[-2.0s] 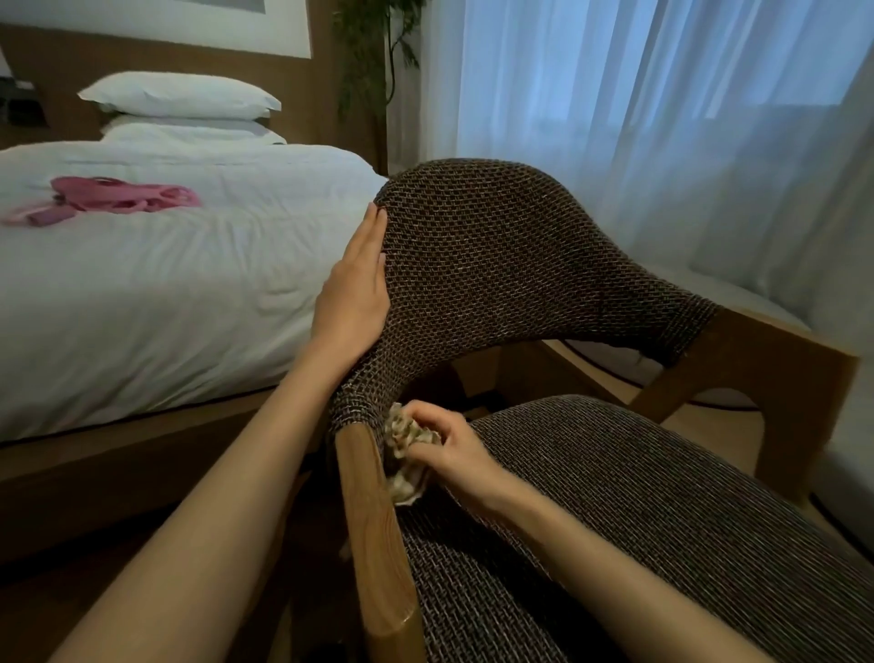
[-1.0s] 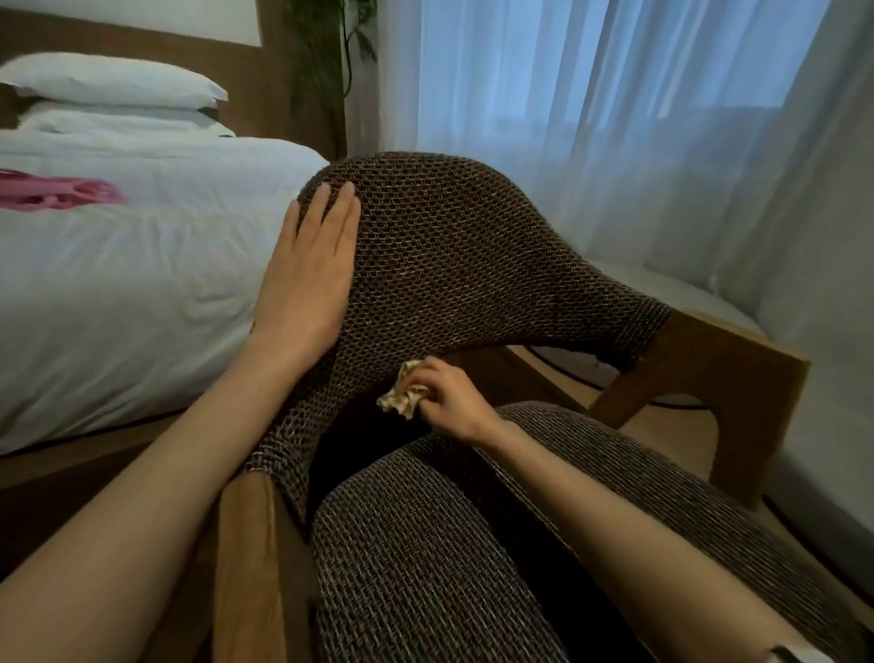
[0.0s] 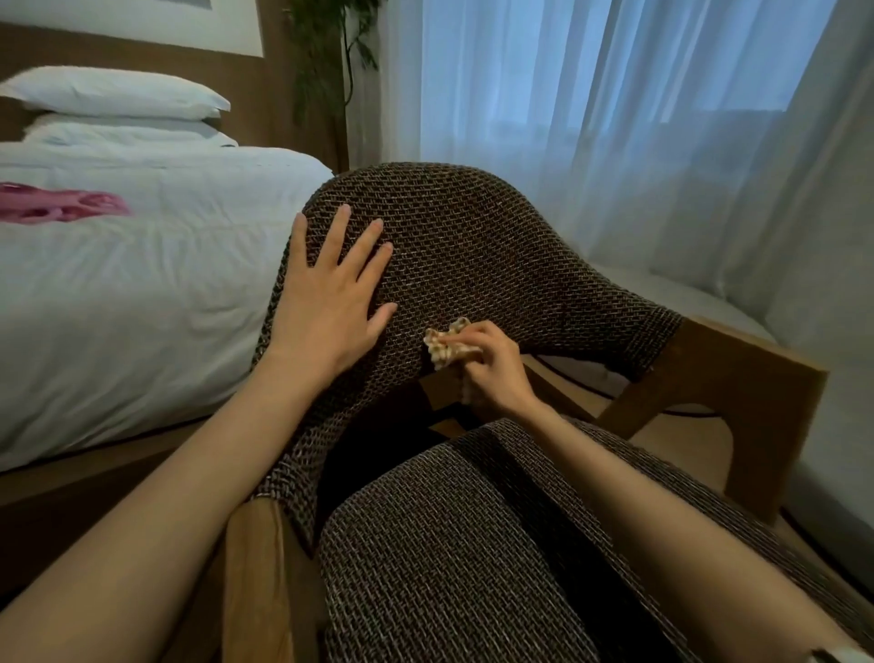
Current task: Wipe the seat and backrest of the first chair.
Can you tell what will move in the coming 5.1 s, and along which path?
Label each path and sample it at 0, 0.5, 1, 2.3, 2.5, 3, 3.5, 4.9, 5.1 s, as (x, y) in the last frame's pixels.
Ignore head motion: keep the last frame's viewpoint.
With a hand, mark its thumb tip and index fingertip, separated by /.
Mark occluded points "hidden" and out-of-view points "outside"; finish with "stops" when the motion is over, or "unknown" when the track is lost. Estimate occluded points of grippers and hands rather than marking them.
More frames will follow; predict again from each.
checkered cleaning cloth: (448, 344) (453, 185) (474, 250) (520, 261) (523, 327) (538, 249) (543, 294) (536, 311) (447, 224)
left hand: (398, 298)/(389, 233) (405, 298)/(390, 231) (392, 301)/(387, 235) (395, 315)/(416, 257) (399, 319)/(420, 269) (396, 315)/(413, 270) (397, 317)/(416, 273) (329, 298)/(337, 231) (316, 304)/(275, 233)
right hand: (472, 363)/(442, 337) (451, 220)/(441, 186) (495, 282)/(475, 236) (521, 292)/(497, 260) (519, 364)/(493, 332) (532, 282)/(511, 239) (545, 338)/(519, 322) (572, 329)/(523, 288) (480, 244)/(446, 200)

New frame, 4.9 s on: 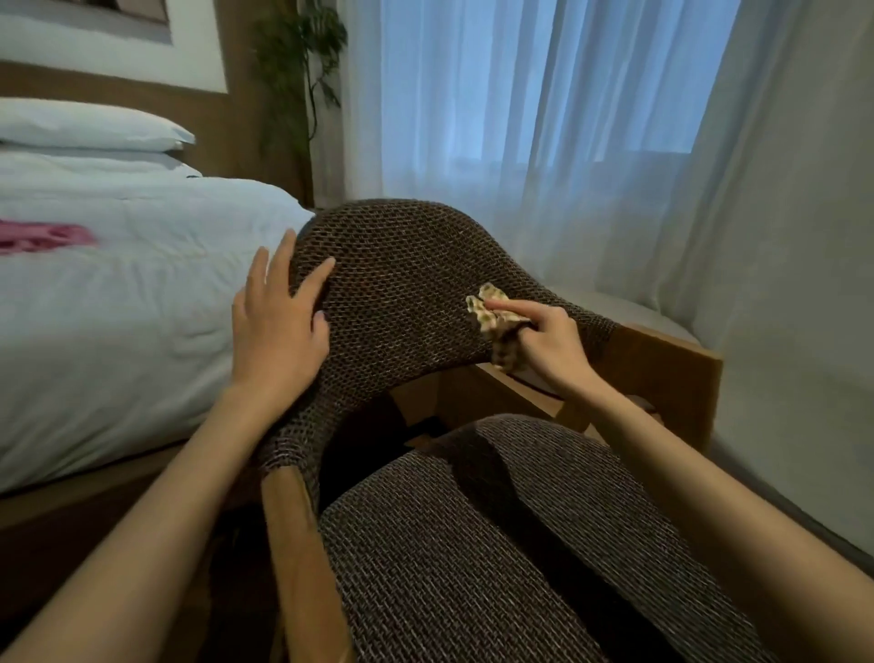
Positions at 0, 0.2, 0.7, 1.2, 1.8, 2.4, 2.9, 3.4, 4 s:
checkered cleaning cloth: (496, 320) (420, 250) (410, 188) (311, 219) (255, 427) (295, 657) (275, 533) (531, 493) (689, 318)
left hand: (322, 313)/(329, 258) (312, 318)/(277, 259) (311, 312)/(282, 261) (292, 352)/(274, 306) (182, 407)/(194, 380) (248, 363)/(273, 348) (269, 345)/(289, 322) (419, 287)/(431, 263) (603, 316)/(598, 293)
right hand: (525, 334)/(484, 301) (448, 266)/(419, 231) (416, 190)/(409, 186) (318, 231)/(297, 221) (276, 438)/(248, 431) outside (325, 540)/(272, 513) (549, 478)/(525, 494) (707, 338)/(691, 313)

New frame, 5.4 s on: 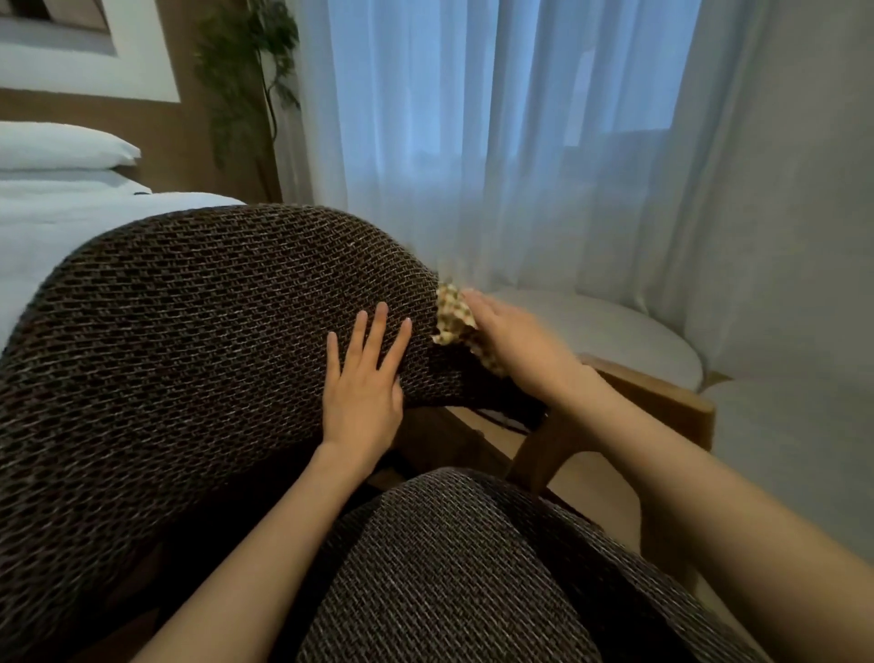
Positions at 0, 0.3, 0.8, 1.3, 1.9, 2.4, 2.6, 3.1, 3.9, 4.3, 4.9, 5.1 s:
checkered cleaning cloth: (460, 324) (538, 369) (572, 377) (550, 454) (642, 510) (663, 415) (656, 407) (667, 499) (555, 378) (549, 439) (553, 436) (583, 430)
left hand: (397, 373)/(402, 313) (413, 387)/(430, 329) (418, 383)/(428, 329) (456, 417)/(474, 360) (515, 498)/(529, 430) outside/(551, 584) (581, 657)/(556, 574) (588, 635)/(566, 556) (582, 638)/(565, 563) (579, 652)/(567, 575) (577, 657)/(565, 580) outside/(555, 596)
right hand: (480, 334)/(460, 286) (566, 395)/(524, 367) (596, 406)/(558, 370) (562, 490)/(529, 458) (671, 570)/(636, 529) (680, 469)/(682, 387) (685, 442)/(682, 372) (662, 511)/(670, 483) (599, 379)/(571, 330) (557, 478)/(513, 441) (572, 461)/(523, 436) (597, 453)/(551, 409)

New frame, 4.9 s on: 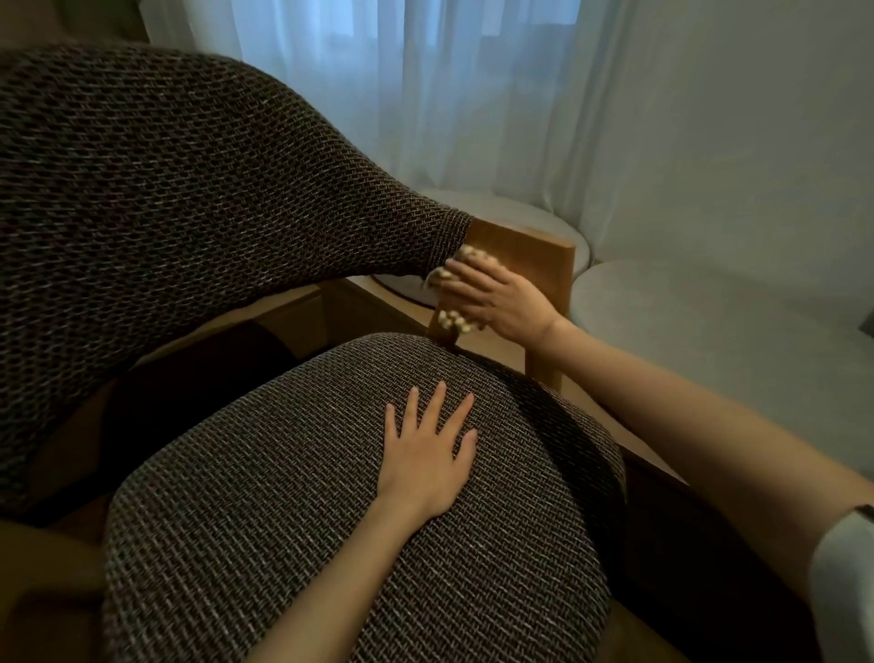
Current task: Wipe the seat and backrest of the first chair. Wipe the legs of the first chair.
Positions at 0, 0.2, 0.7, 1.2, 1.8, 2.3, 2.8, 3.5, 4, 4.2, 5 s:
checkered cleaning cloth: (460, 287) (482, 273) (468, 454) (486, 468) (501, 471) (497, 473) (457, 436) outside outside outside outside
left hand: (473, 427)/(467, 386) (465, 438)/(459, 397) (426, 487)/(413, 443) (410, 498)/(404, 458) (409, 506)/(409, 467) (392, 507)/(408, 463) (306, 365)/(349, 339) outside outside outside (106, 63)/(176, 35)
right hand: (475, 305)/(437, 289) (491, 289)/(457, 259) (461, 478)/(460, 431) (491, 508)/(481, 457) (502, 519)/(494, 461) (507, 516)/(488, 460) (474, 418)/(453, 445) outside outside outside outside/(42, 193)

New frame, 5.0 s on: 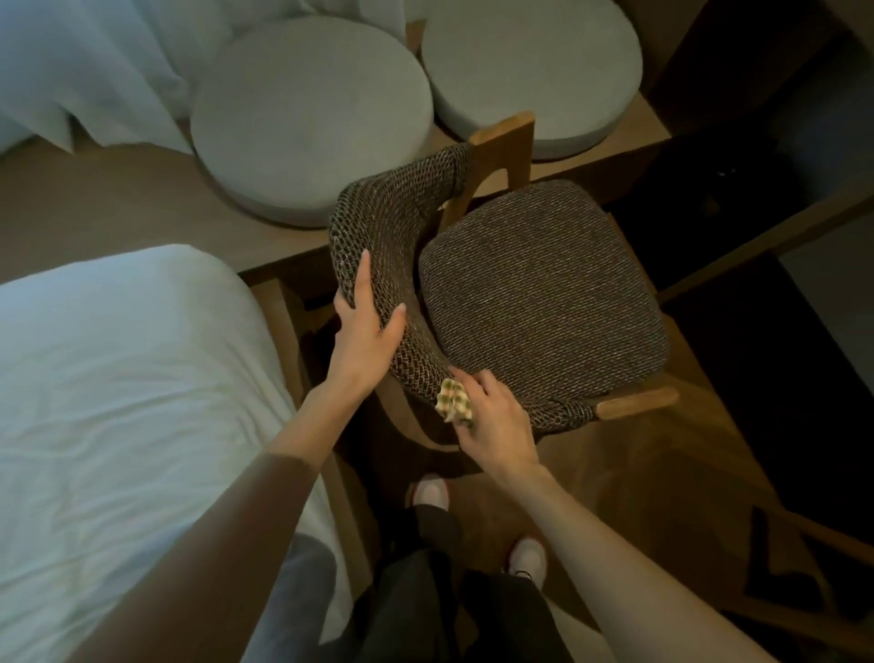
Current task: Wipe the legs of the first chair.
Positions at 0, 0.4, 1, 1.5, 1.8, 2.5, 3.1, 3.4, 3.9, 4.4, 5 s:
checkered cleaning cloth: (455, 401) (468, 393) (539, 415) (624, 392) (604, 381) (619, 409) (591, 422) (558, 408) (570, 451) (563, 428) (545, 410)
left hand: (402, 300)/(358, 245) (414, 293)/(375, 235) (470, 409)/(445, 359) (548, 419)/(537, 399) (546, 413)/(536, 399) (558, 424)/(541, 402) (536, 432)/(546, 417) (505, 438)/(500, 425) (522, 445)/(517, 422) (526, 427)/(533, 411) (507, 419)/(524, 414)
right hand: (456, 420)/(454, 366) (472, 410)/(468, 362) (532, 438)/(555, 402) (618, 404)/(633, 385) (603, 389)/(614, 383) (613, 421)/(640, 403) (577, 429)/(596, 422) (558, 418)/(557, 412) (577, 448)/(580, 449) (579, 418)/(580, 440) (528, 419)/(543, 403)

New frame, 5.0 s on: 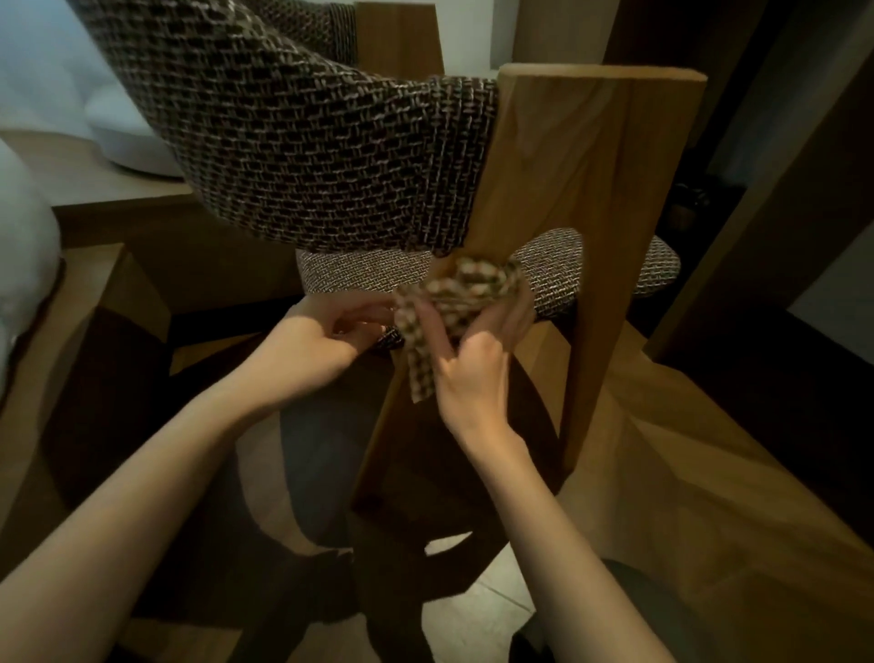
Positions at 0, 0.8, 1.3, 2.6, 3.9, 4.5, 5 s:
checkered cleaning cloth: (455, 309) (440, 334) (418, 386) (404, 419) (410, 385) (395, 426) (374, 481)
left hand: (376, 327)/(405, 297) (361, 352)/(392, 288) (339, 349)/(391, 290) (334, 353)/(387, 293) (347, 360)/(386, 294) (344, 361)/(389, 294) (357, 379)/(383, 311)
right hand: (412, 307)/(457, 316) (400, 328)/(475, 303) (375, 378)/(430, 352) (356, 422)/(392, 406) (393, 387)/(438, 358) (364, 424)/(405, 397) (348, 477)/(356, 468)

